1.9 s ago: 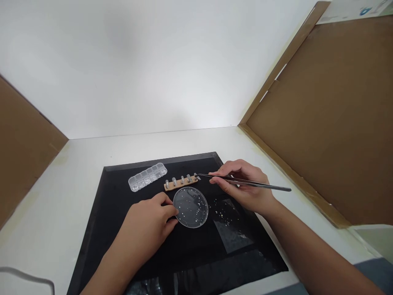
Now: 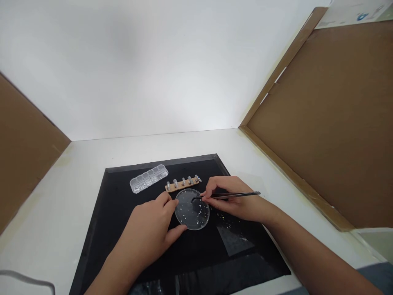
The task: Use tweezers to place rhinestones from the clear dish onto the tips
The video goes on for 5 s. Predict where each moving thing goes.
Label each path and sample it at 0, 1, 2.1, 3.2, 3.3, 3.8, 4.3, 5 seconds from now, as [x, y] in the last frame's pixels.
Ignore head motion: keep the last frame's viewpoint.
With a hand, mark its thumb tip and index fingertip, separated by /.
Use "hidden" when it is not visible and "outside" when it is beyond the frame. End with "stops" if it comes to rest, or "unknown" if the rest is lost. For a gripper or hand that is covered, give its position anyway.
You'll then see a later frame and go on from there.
curved metal tweezers: [226, 195] [226, 195] [225, 193] [227, 192] [228, 192] [224, 196] [226, 192] [230, 184]
left hand: [180, 223]/[177, 206] [178, 225]/[176, 210] [181, 226]/[176, 212] [179, 224]/[175, 212] [178, 224]/[175, 212] [178, 224]/[175, 212] [178, 225]/[175, 213] [187, 211]/[191, 200]
right hand: [204, 200]/[208, 200] [204, 198]/[209, 199] [204, 197]/[204, 196] [207, 199]/[208, 197] [207, 199]/[209, 197] [204, 203]/[207, 200] [205, 198]/[207, 195] [212, 186]/[218, 184]

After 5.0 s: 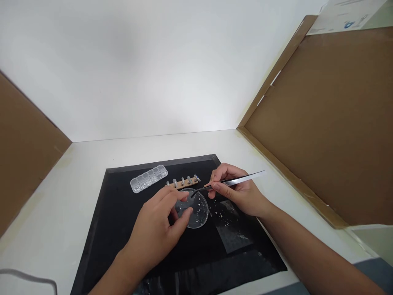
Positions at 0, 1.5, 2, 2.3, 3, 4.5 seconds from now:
curved metal tweezers: [228, 183] [233, 182] [233, 183] [232, 187] [229, 193] [222, 193]
left hand: [187, 209]/[190, 199] [181, 204]/[184, 206] [178, 206]/[180, 211] [171, 200]/[174, 202] [160, 204]/[166, 202] [163, 216]/[166, 211]
right hand: [211, 184]/[216, 183] [213, 185]/[218, 183] [211, 188]/[217, 185] [210, 195]/[212, 189] [208, 202]/[209, 198] [203, 201]/[204, 198]

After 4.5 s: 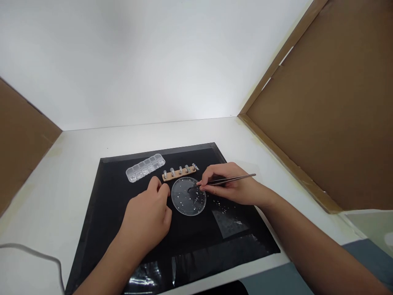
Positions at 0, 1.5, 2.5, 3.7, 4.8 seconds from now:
curved metal tweezers: [222, 181] [221, 181] [220, 181] [219, 181] [234, 167]
left hand: [161, 203]/[165, 199] [174, 211]/[176, 199] stops
right hand: [202, 190]/[203, 186] [202, 190]/[201, 188] [200, 189]/[199, 187] [198, 189]/[197, 187] [207, 168]/[207, 167]

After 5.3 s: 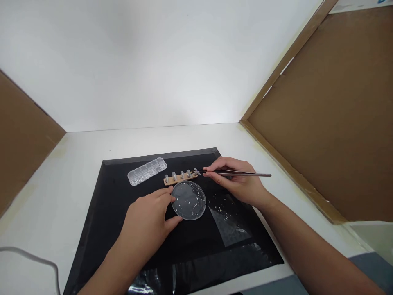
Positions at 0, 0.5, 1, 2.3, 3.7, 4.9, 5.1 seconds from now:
curved metal tweezers: [233, 173] [231, 172] [230, 172] [235, 172] [222, 174] [208, 167] [208, 167]
left hand: [174, 216]/[175, 201] [174, 216]/[175, 202] [174, 215]/[176, 202] [173, 216]/[176, 198] [179, 217]/[175, 200] [178, 208]/[175, 201] [178, 208]/[175, 201]
right hand: [206, 173]/[206, 171] [207, 173]/[208, 170] [205, 173]/[207, 170] [209, 174]/[210, 170] [202, 179]/[196, 166] [192, 178]/[186, 168] [192, 179]/[187, 169]

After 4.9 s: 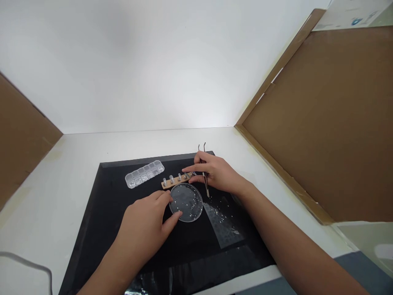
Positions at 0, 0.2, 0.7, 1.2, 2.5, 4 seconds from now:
curved metal tweezers: [204, 170] [204, 170] [206, 167] [198, 166] [195, 168] [194, 169]
right hand: [189, 180]/[183, 171] [189, 181]/[184, 172] [193, 177]/[192, 169] [196, 169]/[190, 171] [196, 170]/[193, 174] [196, 171]/[192, 174]

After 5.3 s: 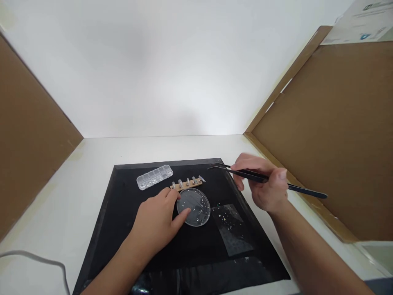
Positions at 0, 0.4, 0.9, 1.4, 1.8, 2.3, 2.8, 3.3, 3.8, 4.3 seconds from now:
curved metal tweezers: [264, 179] [236, 183] [251, 192] [244, 225] [239, 221] [231, 217] [227, 211] [228, 210] [227, 208] [228, 205]
left hand: [184, 207]/[179, 201] [178, 195]/[176, 202] [182, 197]/[182, 199] [202, 223]/[211, 206] [204, 221]/[209, 213] [200, 215]/[208, 217] [193, 209]/[200, 201] [190, 205]/[197, 201] [188, 205]/[197, 202] [189, 216]/[188, 204]
right hand: [278, 166]/[228, 170] [228, 183]/[211, 180] [255, 184]/[217, 181] [243, 224]/[213, 224] [232, 216]/[210, 216] [203, 224]/[202, 212] [202, 217]/[208, 208] [201, 213]/[200, 206] [199, 211]/[199, 205] [203, 211]/[204, 209]

